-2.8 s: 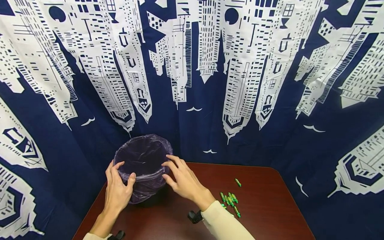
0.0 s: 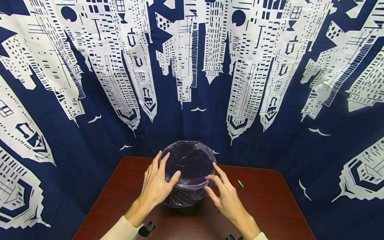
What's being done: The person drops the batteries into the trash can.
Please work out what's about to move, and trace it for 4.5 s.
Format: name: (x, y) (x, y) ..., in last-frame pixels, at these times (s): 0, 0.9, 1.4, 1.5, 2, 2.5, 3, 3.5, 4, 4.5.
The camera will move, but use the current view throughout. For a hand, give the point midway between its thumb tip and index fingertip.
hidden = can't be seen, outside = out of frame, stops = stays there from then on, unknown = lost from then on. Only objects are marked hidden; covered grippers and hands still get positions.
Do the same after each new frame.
left hand: (178, 162) (180, 154) (182, 152) (182, 152) (181, 157) stops
right hand: (210, 183) (205, 186) (202, 188) (201, 188) (200, 188) (199, 189) (223, 180) (239, 189) (240, 206) (242, 209)

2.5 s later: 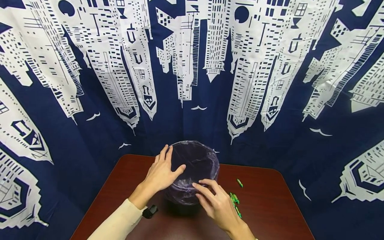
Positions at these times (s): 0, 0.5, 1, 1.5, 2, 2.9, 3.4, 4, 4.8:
green and gold battery: (238, 212) (238, 212) (238, 212) (238, 212) (239, 210) (243, 206) (241, 191) (237, 170) (217, 150)
right hand: (199, 189) (224, 181) (239, 189) (240, 206) (242, 209) (246, 207) (245, 191) (239, 171) (221, 150)

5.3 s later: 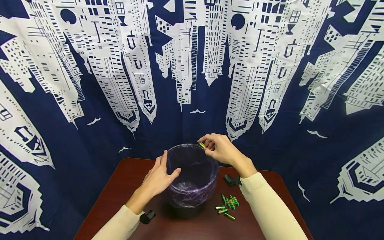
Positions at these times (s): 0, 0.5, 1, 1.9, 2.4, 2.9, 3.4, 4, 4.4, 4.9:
green and gold battery: (202, 145) (194, 144) (188, 187) hidden hidden hidden hidden hidden hidden hidden
green and gold battery: (238, 184) (238, 184) (238, 184) (238, 184) (238, 184) (238, 184) (238, 184) (240, 189) (242, 192) (243, 191)
right hand: (206, 146) (198, 145) (198, 145) (215, 148) (231, 155) (238, 169) (239, 182) (242, 190) (244, 192) (246, 191)

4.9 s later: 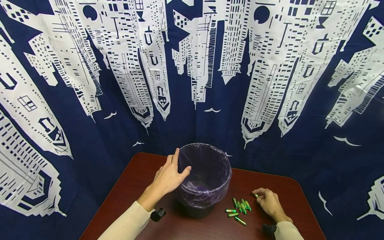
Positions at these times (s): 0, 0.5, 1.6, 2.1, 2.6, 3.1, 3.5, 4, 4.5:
green and gold battery: (257, 196) (257, 189) (254, 175) (251, 169) (243, 160) (228, 150) (218, 146) (210, 144) (199, 187)
right hand: (260, 196) (261, 189) (257, 175) (255, 170) (248, 160) (232, 150) (222, 147) (214, 145) (214, 152)

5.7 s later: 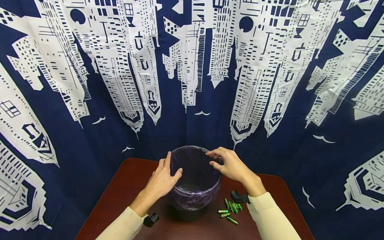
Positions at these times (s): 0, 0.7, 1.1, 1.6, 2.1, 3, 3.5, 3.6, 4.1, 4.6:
right hand: (212, 160) (226, 168) (234, 175) (241, 189) (242, 200) (241, 205) (241, 206) (242, 206) (243, 205) (245, 201)

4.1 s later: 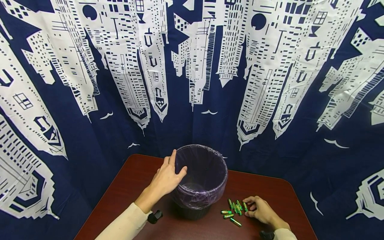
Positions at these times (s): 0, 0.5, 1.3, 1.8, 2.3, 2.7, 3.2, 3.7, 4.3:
green and gold battery: (245, 207) (248, 203) (247, 193) (244, 185) (241, 173) (238, 165) (233, 158) (228, 151) (215, 144)
right hand: (248, 208) (250, 204) (250, 194) (246, 187) (243, 175) (241, 167) (235, 159) (230, 153) (217, 145)

